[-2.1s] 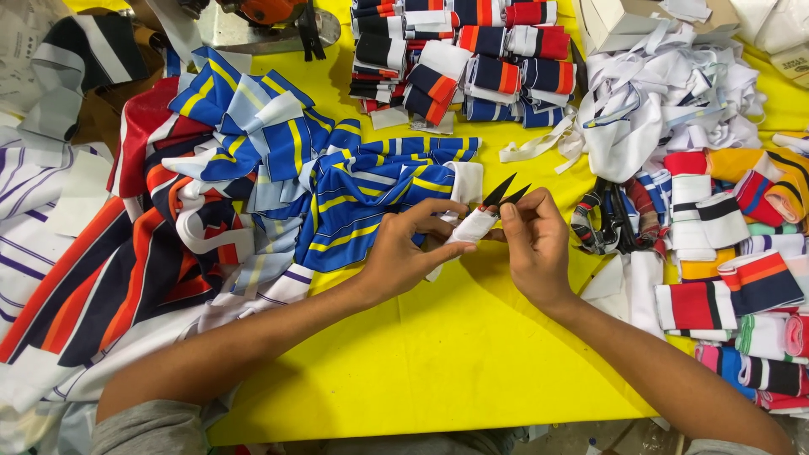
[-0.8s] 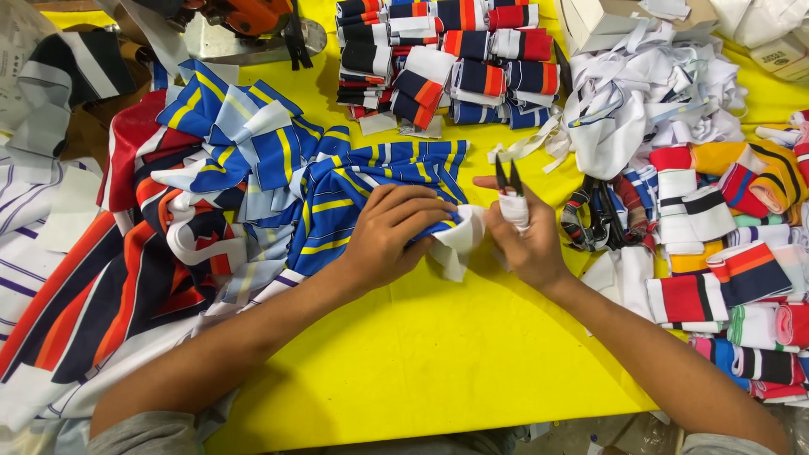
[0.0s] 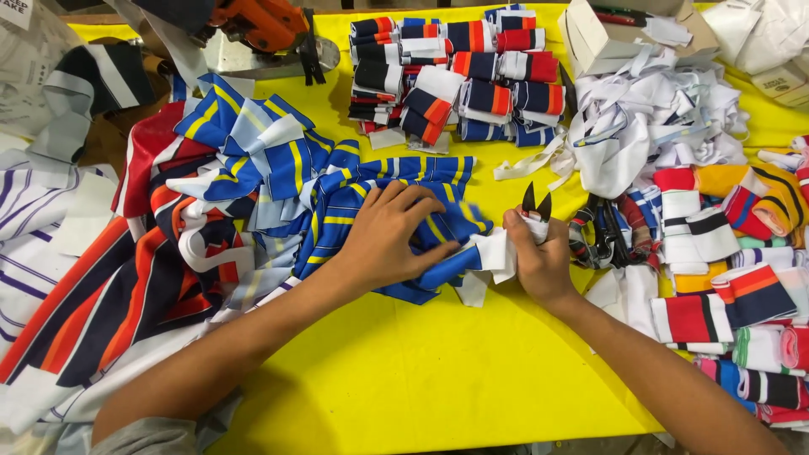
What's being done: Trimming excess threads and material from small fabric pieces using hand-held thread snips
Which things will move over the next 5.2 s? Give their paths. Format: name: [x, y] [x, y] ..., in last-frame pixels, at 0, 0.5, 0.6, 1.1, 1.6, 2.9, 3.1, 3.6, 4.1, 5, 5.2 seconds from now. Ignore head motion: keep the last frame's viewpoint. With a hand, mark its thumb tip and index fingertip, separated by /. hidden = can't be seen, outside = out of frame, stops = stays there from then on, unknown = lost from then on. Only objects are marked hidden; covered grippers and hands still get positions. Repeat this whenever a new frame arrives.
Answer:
thread snips with white-wrapped handle: [535, 219] [579, 184] [584, 183] [491, 235] [498, 243] [530, 220] [542, 211] [496, 238] [484, 249] [484, 259] [484, 258]
blue fabric piece with yellow stripes and white edge: [398, 221] [408, 221] [407, 219] [406, 224] [396, 221] [396, 220] [395, 215] [395, 209] stops
left hand: [455, 248]/[441, 212] [447, 233]/[450, 192] [454, 255]/[457, 201] [436, 278]/[449, 192] [462, 278]/[465, 206] [471, 338]/[434, 355] [469, 283]/[450, 254] [453, 242]/[439, 186] [446, 229]/[418, 170] [457, 260]/[429, 182] [460, 263]/[430, 183]
right hand: [514, 214]/[505, 245] [550, 187]/[543, 191] [556, 180]/[556, 173] [463, 241]/[484, 233] [479, 233]/[484, 248] [512, 225]/[507, 236] [529, 216]/[515, 220] [487, 245]/[480, 260] [498, 231]/[473, 267] [487, 241]/[486, 278] [485, 244]/[482, 276]

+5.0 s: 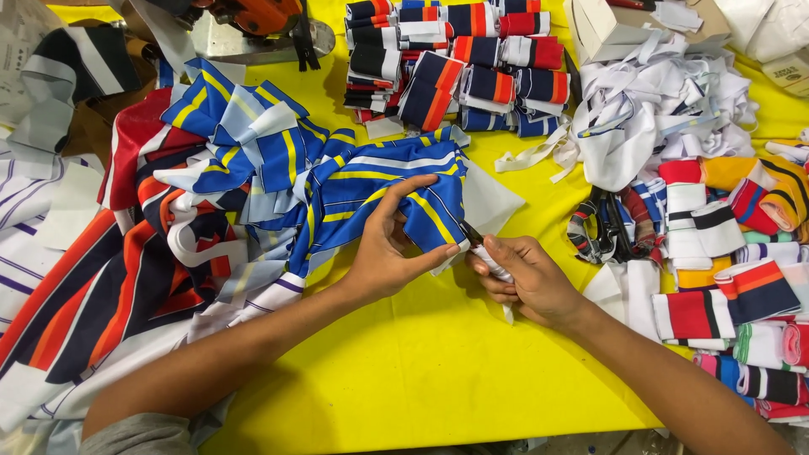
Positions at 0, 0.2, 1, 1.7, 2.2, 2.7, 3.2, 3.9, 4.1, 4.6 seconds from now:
left hand: [454, 253]/[426, 173] [457, 256]/[427, 174] [460, 261]/[428, 178] [461, 267]/[431, 182] [460, 266]/[431, 182] [461, 267]/[432, 182] [463, 271]/[436, 186] [464, 276]/[439, 189] [465, 277]/[445, 193] [465, 281]/[447, 195]
right hand: [485, 233]/[484, 271] [484, 236]/[480, 268] [483, 240]/[470, 264] [481, 245]/[458, 256] [482, 244]/[468, 268] [479, 241]/[473, 274] [478, 241]/[481, 277] stops

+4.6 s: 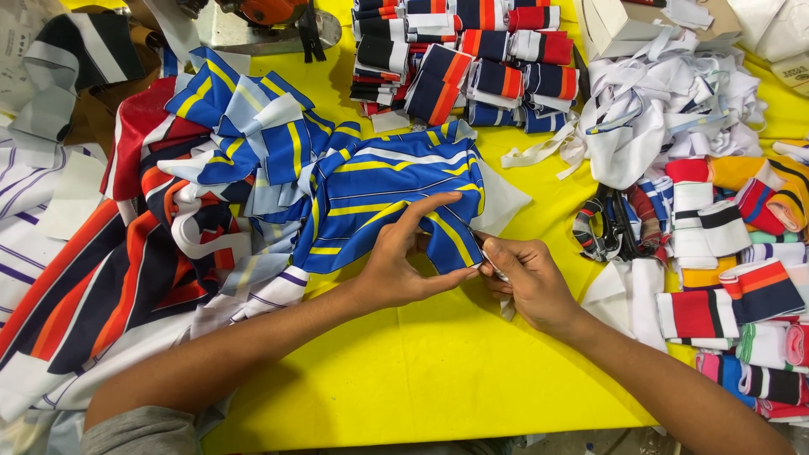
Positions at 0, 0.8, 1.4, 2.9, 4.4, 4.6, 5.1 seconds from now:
left hand: [471, 278]/[455, 190] [471, 281]/[458, 194] [473, 283]/[461, 193] [475, 283]/[470, 196] [438, 217]/[423, 174] [448, 234]/[429, 177] [457, 250]/[431, 175]
right hand: [485, 236]/[488, 275] [486, 237]/[490, 277] [486, 243]/[488, 277] [484, 239]/[488, 275] [489, 243]/[460, 249] [485, 240]/[459, 248] [483, 235]/[461, 261]

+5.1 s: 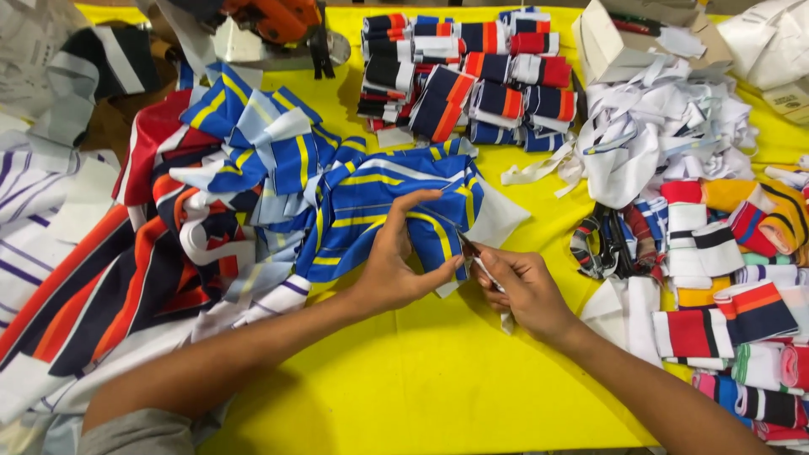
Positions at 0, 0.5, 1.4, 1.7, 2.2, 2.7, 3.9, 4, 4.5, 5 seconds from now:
thread snips with white-wrapped handle: [478, 259] [477, 258] [477, 260] [476, 259] [475, 262] [516, 261] [492, 254] [488, 255] [485, 261] [483, 266]
left hand: [457, 261]/[434, 188] [451, 248]/[439, 193] [446, 242]/[440, 200] [454, 251]/[437, 194] [449, 252]/[434, 201] [439, 237]/[450, 202] [454, 250]/[441, 211] [449, 246]/[439, 206] [443, 239]/[428, 192] [457, 257]/[437, 197]
right hand: [482, 247]/[461, 272] [484, 248]/[476, 283] [484, 250]/[457, 259] [482, 248]/[468, 281] [484, 257]/[455, 265] [469, 260]/[492, 271] [476, 264]/[476, 270] [497, 249]/[464, 262] [484, 243]/[485, 291] [485, 251]/[479, 289]

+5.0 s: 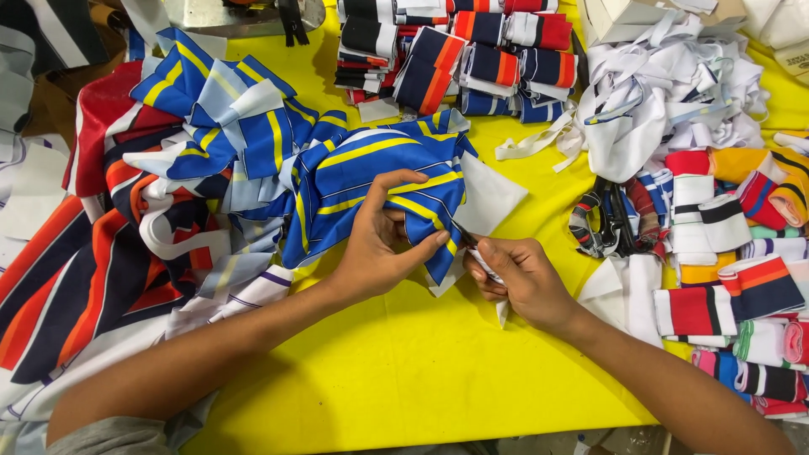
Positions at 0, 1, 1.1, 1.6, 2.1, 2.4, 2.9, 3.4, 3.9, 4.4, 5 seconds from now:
left hand: [449, 243]/[425, 178] [445, 232]/[436, 173] [448, 236]/[439, 173] [450, 250]/[442, 179] [453, 258]/[447, 186] [455, 258]/[448, 187] [453, 260]/[446, 186] [455, 265]/[449, 187] [457, 270]/[455, 194] [458, 273]/[459, 196] [459, 281]/[461, 198]
right hand: [479, 236]/[473, 277] [485, 241]/[481, 279] [495, 234]/[490, 271] [486, 237]/[479, 274] [485, 238]/[481, 274] [484, 238]/[482, 274] [484, 239]/[475, 269] [482, 239]/[481, 275] [483, 239]/[486, 275] [486, 240]/[489, 278] [484, 243]/[487, 282]

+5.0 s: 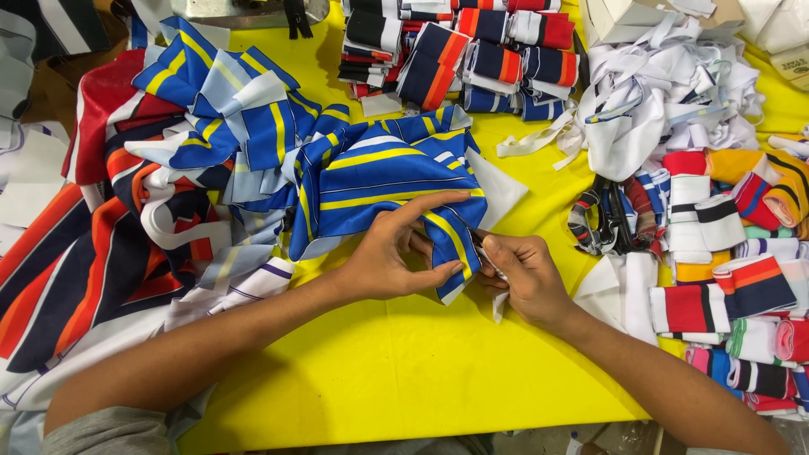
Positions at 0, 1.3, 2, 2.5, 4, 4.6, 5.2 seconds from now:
left hand: [461, 274]/[465, 192] [462, 278]/[472, 191] [438, 218]/[440, 173] [453, 240]/[434, 197] [456, 256]/[440, 189] [457, 261]/[443, 195] [456, 259]/[444, 189]

